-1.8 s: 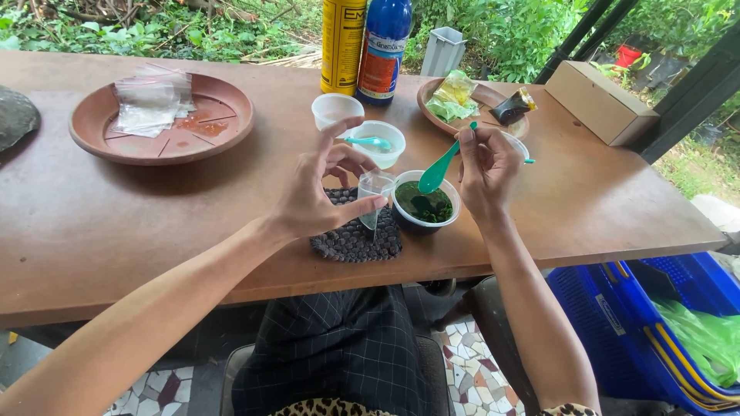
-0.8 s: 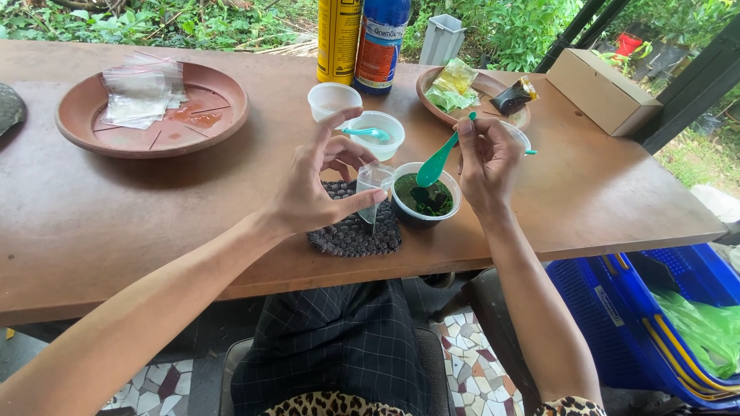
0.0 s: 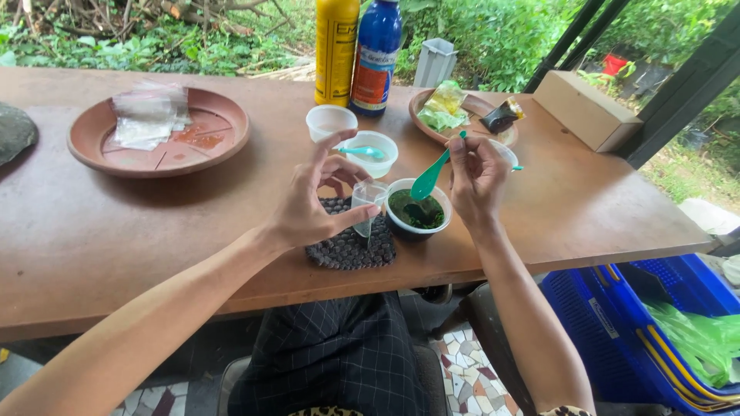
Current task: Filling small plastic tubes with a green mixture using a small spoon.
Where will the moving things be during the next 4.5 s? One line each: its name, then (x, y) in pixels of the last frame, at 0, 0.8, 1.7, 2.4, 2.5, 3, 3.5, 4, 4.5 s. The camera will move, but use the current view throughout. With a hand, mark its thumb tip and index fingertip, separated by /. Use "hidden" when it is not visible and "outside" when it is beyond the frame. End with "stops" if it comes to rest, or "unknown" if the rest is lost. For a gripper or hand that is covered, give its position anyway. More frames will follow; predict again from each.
green plastic spoon: (436, 170) (429, 173) (432, 180) (427, 154) (421, 151) (390, 167) (424, 158) (432, 182) (436, 169)
right hand: (456, 140)/(448, 146) (444, 143)/(437, 153) (438, 147)/(431, 159) (441, 127)/(437, 140) (436, 124)/(431, 138) (405, 142)/(409, 147) (451, 135)/(445, 143) (447, 161)/(447, 163) (454, 150)/(454, 152)

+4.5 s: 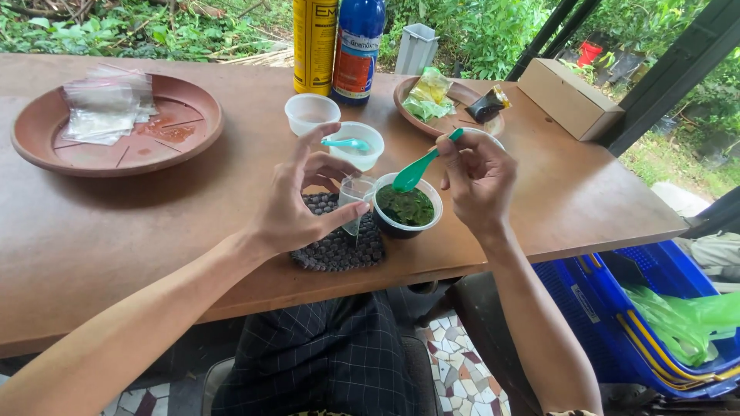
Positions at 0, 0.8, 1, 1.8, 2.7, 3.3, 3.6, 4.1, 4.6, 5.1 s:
green plastic spoon: (423, 163) (424, 176) (414, 177) (428, 170) (421, 177) (427, 157) (401, 152) (383, 158) (427, 153) (429, 181)
right hand: (442, 143)/(442, 144) (439, 157)/(440, 160) (429, 157)/(431, 158) (449, 145)/(445, 155) (434, 147)/(432, 157) (440, 131)/(440, 146) (420, 121)/(418, 139) (400, 138)/(402, 145) (455, 128)/(449, 144) (445, 155)/(450, 171)

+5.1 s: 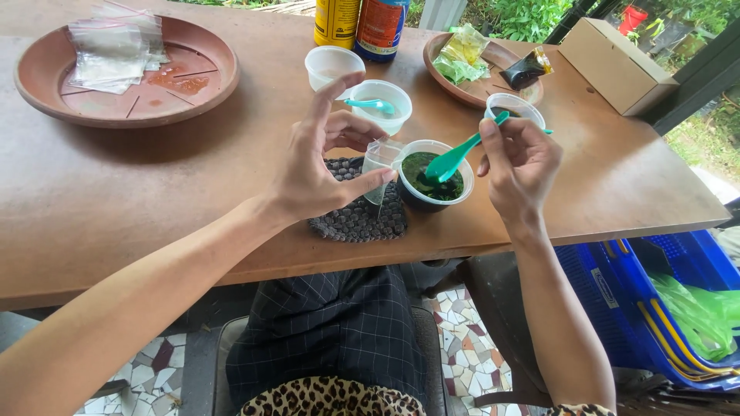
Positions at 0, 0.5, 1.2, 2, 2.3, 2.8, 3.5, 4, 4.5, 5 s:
green plastic spoon: (462, 150) (473, 133) (468, 146) (465, 140) (462, 141) (459, 144) (454, 147) (463, 133) (433, 114) (414, 129)
right hand: (485, 122)/(488, 140) (499, 108)/(499, 124) (491, 116)/(493, 133) (490, 114)/(492, 131) (488, 115)/(489, 131) (477, 116)/(478, 136) (473, 115)/(470, 126) (482, 105)/(480, 119) (460, 80)/(455, 95) (432, 109)/(439, 103)

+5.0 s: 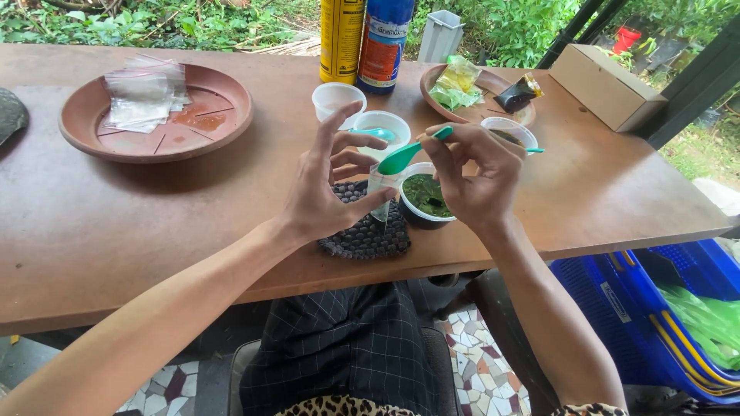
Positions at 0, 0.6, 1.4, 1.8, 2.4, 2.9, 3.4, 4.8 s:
green plastic spoon: (410, 151) (458, 171) (466, 166) (461, 149) (463, 156) stops
left hand: (393, 195)/(357, 101) (392, 195)/(360, 102) (393, 194)/(362, 102) (397, 198)/(369, 104) (396, 195)/(368, 104) (395, 189)/(368, 108) (397, 192)/(370, 108) (397, 199)/(387, 146)
right hand: (425, 133)/(431, 128) (480, 142)/(477, 152) (484, 144)/(485, 146) (485, 130)/(481, 135) (487, 137)/(483, 141) (492, 137)/(490, 150) stops

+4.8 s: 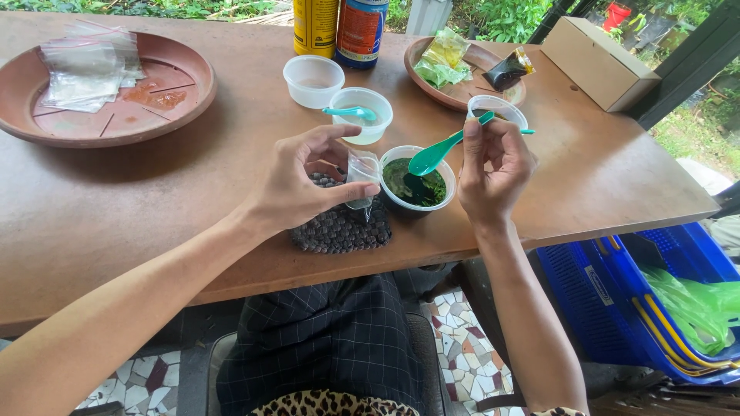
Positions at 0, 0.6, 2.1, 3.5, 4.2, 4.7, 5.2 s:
green plastic spoon: (445, 147) (444, 148) (439, 146) (447, 137) (404, 132) (391, 148) (443, 137)
left hand: (374, 192)/(363, 132) (391, 200)/(367, 166) (375, 188)/(377, 144) (379, 198)/(361, 108) (381, 200)/(349, 97) (379, 192)/(345, 93) (376, 189)/(346, 92)
right hand: (475, 124)/(471, 135) (474, 124)/(470, 136) (470, 121)/(466, 131) (464, 110)/(461, 123) (425, 92)/(422, 111) (409, 129)/(418, 126) (472, 101)/(462, 116)

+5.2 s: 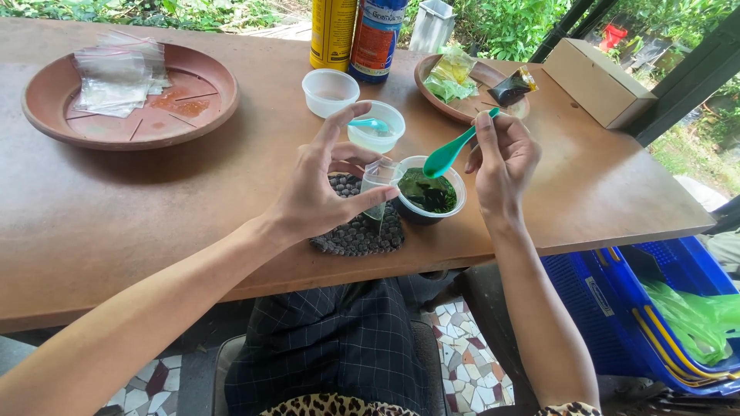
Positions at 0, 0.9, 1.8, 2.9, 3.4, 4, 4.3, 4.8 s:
green plastic spoon: (456, 146) (449, 156) (465, 148) (444, 157) (453, 157) (438, 137) (419, 141) (411, 155)
right hand: (484, 113)/(474, 127) (474, 125)/(468, 131) (494, 123)/(486, 133) (460, 128)/(459, 141) (469, 127)/(465, 139) (454, 103)/(449, 118) (438, 104)/(435, 119) (429, 136)/(437, 135)

